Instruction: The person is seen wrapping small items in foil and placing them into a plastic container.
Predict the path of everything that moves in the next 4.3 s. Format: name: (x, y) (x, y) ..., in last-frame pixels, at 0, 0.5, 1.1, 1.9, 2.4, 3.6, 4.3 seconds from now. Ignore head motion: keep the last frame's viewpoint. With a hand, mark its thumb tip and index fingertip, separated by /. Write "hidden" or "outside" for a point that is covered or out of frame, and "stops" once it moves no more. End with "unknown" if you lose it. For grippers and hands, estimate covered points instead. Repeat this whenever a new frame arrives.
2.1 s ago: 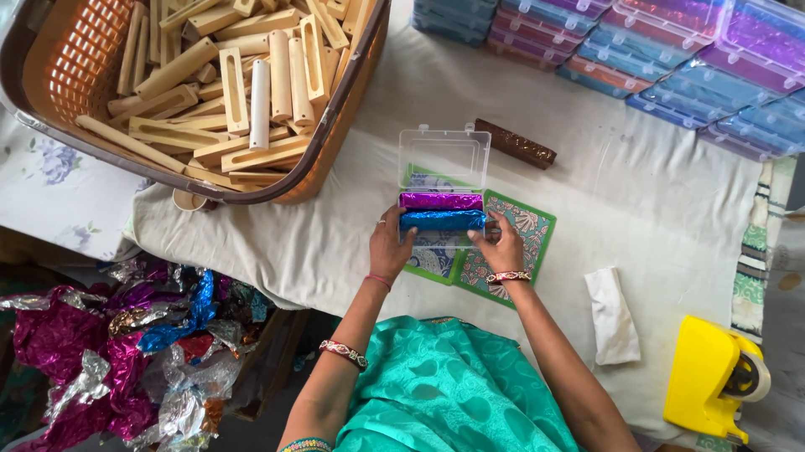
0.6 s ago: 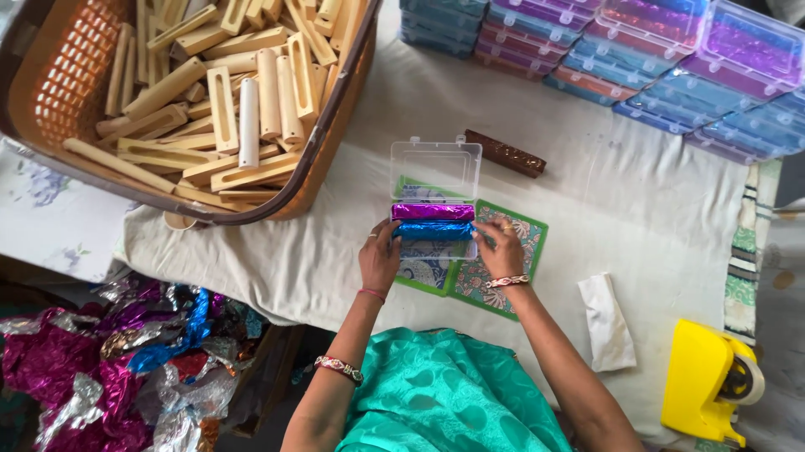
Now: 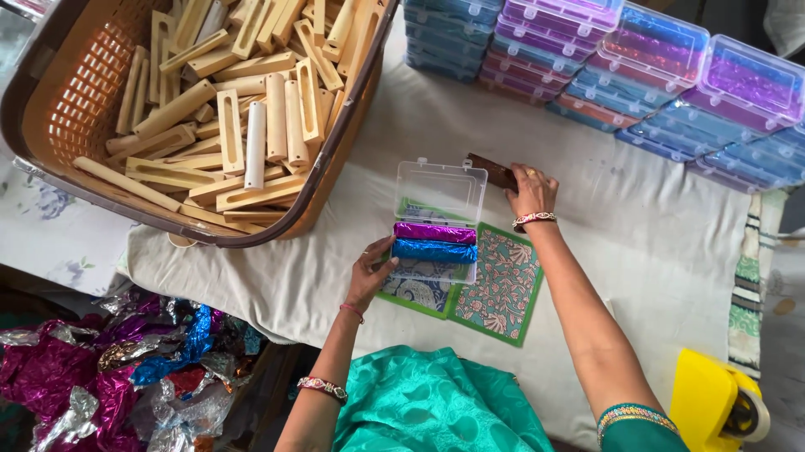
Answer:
clear plastic hinged box: (435, 239) (446, 232) (478, 212) stops
blue foil-wrapped stick: (434, 251) (445, 243) (472, 221) stops
magenta foil-wrapped stick: (435, 232) (447, 225) (478, 207) stops
brown foil-wrapped stick: (501, 175) (526, 195) (481, 252) (462, 239) (474, 243) stops
left hand: (395, 261)/(395, 237) (417, 274)/(402, 226) (434, 245)/(429, 207) (440, 240)/(435, 214) (441, 239)/(438, 220) (430, 244)/(436, 225) (431, 247)/(432, 223)
right hand: (505, 192)/(513, 164) (529, 211)/(539, 189) (490, 267)/(480, 243) (477, 257)/(472, 229) (513, 255)/(517, 258) (501, 250)/(513, 236) (505, 251)/(511, 246)

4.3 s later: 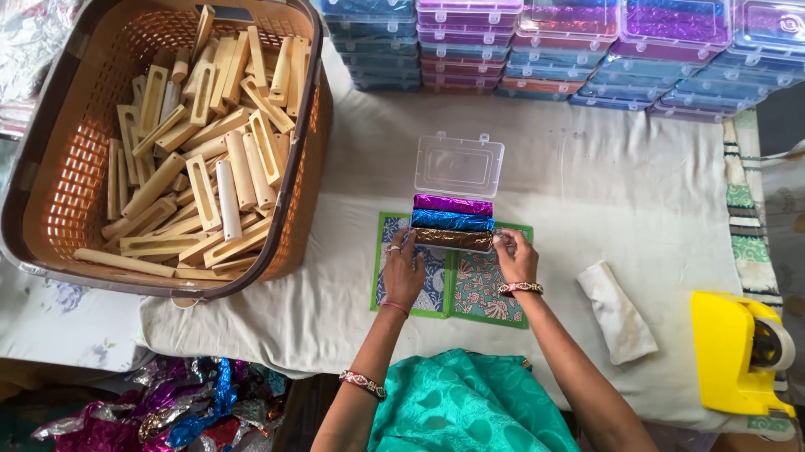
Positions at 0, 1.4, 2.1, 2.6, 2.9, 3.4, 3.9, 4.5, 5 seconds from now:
clear plastic hinged box: (454, 211) (452, 224) (452, 224) (448, 219) (452, 220) (455, 226) (485, 209) (586, 9) outside
blue foil-wrapped stick: (453, 221) (452, 223) (452, 223) (448, 217) (453, 219) (454, 222) (487, 204) (589, 1) outside
magenta foil-wrapped stick: (453, 205) (453, 206) (453, 208) (446, 201) (450, 202) (453, 206) (487, 188) outside outside
brown foil-wrapped stick: (453, 239) (450, 238) (450, 239) (451, 236) (456, 237) (456, 239) (486, 221) (583, 23) outside
left hand: (419, 254)/(414, 230) (410, 239)/(412, 236) (412, 238)/(407, 235) (413, 243)/(409, 240) (418, 243)/(414, 244) (416, 245)/(412, 242) (396, 249)/(408, 251) (393, 256)/(406, 259) (394, 253)/(409, 259)
right hand: (495, 238)/(501, 231) (473, 238)/(486, 214) (470, 242)/(491, 223) (482, 236)/(485, 233) (490, 234)/(490, 230) (488, 235)/(487, 238) (523, 223)/(521, 224) (634, 33)/(631, 44) (620, 4)/(622, 16)

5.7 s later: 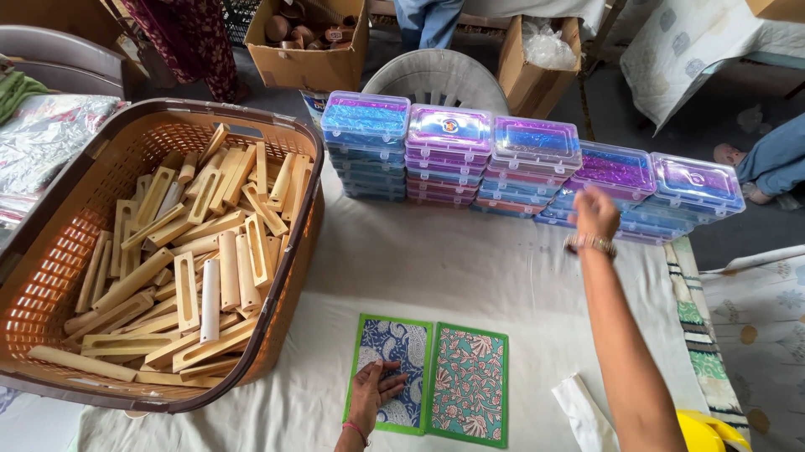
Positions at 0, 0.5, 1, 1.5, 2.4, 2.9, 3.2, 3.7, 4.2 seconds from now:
white folded cloth: (584, 416) (575, 415) (573, 419) (553, 412) (557, 405) stops
left hand: (378, 360)/(393, 365) (373, 353)/(385, 357) (387, 372)/(391, 362) (392, 403)/(393, 389) (160, 295)/(165, 288) (167, 327)/(175, 312) (167, 330)/(167, 319) (193, 325)/(187, 325) (153, 308)/(162, 291)
right hand: (577, 194)/(583, 188) (548, 428)/(574, 399) (567, 425)/(580, 399) (530, 410)/(547, 386) (557, 409)/(569, 397) (571, 403)/(586, 392) (568, 401)/(582, 391) (566, 406)/(579, 396) (571, 409)/(585, 400)

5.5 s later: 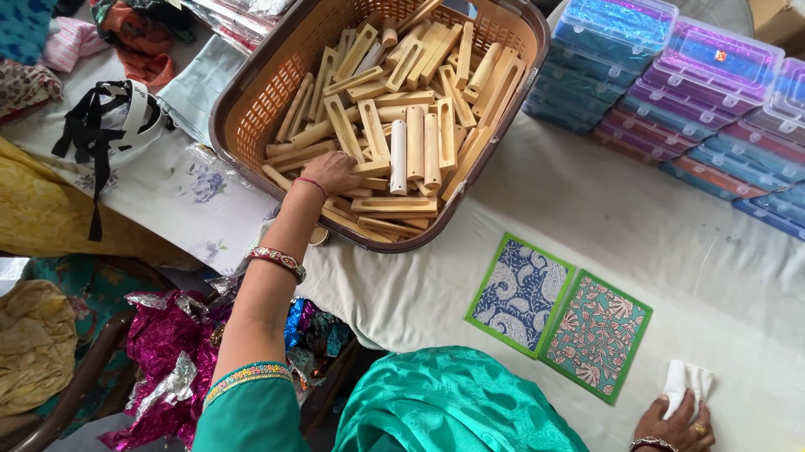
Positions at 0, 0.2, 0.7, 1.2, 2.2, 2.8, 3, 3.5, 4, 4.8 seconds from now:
white folded cloth: (687, 389) (687, 389) (687, 389) (687, 389) (687, 389) (687, 389) (698, 413) (583, 330) (609, 336) (556, 325)
slotted wooden stick: hidden hidden hidden (366, 165) (573, 329) (584, 323) (584, 323) (565, 317) (558, 317) (567, 318)
slotted wooden stick: hidden hidden hidden hidden (583, 322) (597, 265) stops
left hand: (363, 183)/(350, 171) (366, 198)/(348, 169) (345, 183)/(346, 174) (347, 173)/(352, 164) (565, 328)/(561, 321) (544, 329)/(543, 299) (544, 332)/(545, 309) (526, 328)/(529, 306) stops
right hand: (663, 403)/(684, 400) (661, 403)/(682, 399) (660, 401)/(680, 400) (659, 398)/(680, 398) (657, 410)/(686, 405) (653, 412)/(683, 404) (655, 411)/(687, 403) (576, 348)/(563, 327) (584, 343)/(580, 321) (543, 338)/(543, 319)

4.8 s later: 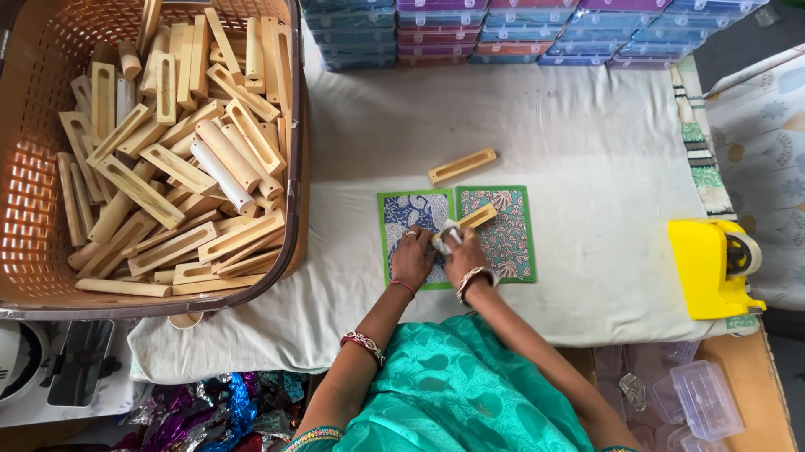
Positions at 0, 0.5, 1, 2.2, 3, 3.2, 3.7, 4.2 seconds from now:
white folded cloth: (453, 241) (477, 213) (471, 215) (475, 194) (463, 197) (427, 221) (451, 206) (476, 198)
slotted wooden stick: (465, 225) (460, 228) (463, 224) (448, 221) (443, 219) (450, 215) (448, 216) (449, 223)
left hand: (435, 254)/(432, 238) (435, 253)/(431, 238) (440, 239)/(437, 232) (435, 251)/(431, 226) (425, 232)/(429, 246) (426, 233)/(429, 246) (425, 231)/(429, 247) (433, 247)/(427, 234)
right hand: (457, 253)/(448, 237) (486, 233)/(475, 210) (474, 242)/(469, 215) (478, 226)/(471, 196) (472, 226)/(461, 196) (441, 258)/(429, 226) (461, 237)/(449, 205) (487, 224)/(478, 197)

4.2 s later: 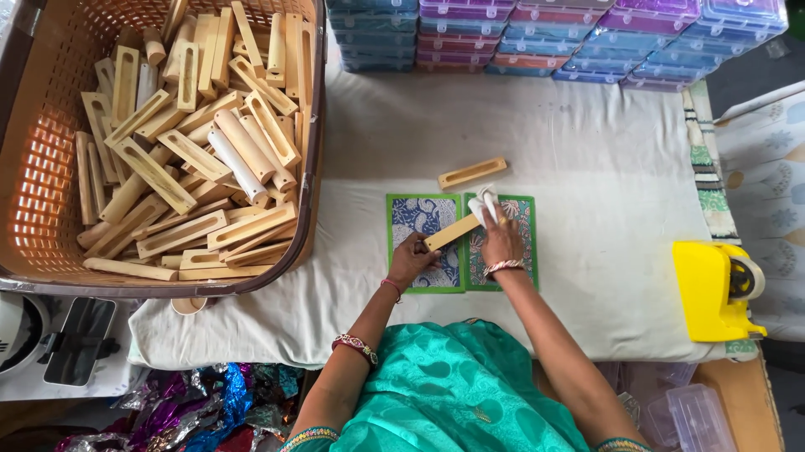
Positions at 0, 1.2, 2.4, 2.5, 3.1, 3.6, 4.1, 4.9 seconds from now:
white folded cloth: (485, 207) (481, 217) (460, 233) (481, 232) (460, 220) (451, 222) (493, 230) (480, 226)
left hand: (438, 253)/(432, 240) (438, 253)/(432, 241) (447, 245)/(450, 212) (448, 245)/(450, 212) (455, 242)/(447, 201) (443, 242)/(433, 203) (432, 249)/(428, 226) (439, 256)/(433, 238)
right hand: (492, 235)/(485, 208) (483, 246)/(476, 214) (467, 253)/(457, 234) (481, 251)/(473, 232) (475, 250)/(461, 224) (460, 252)/(452, 220) (496, 255)/(494, 231) (483, 250)/(476, 230)

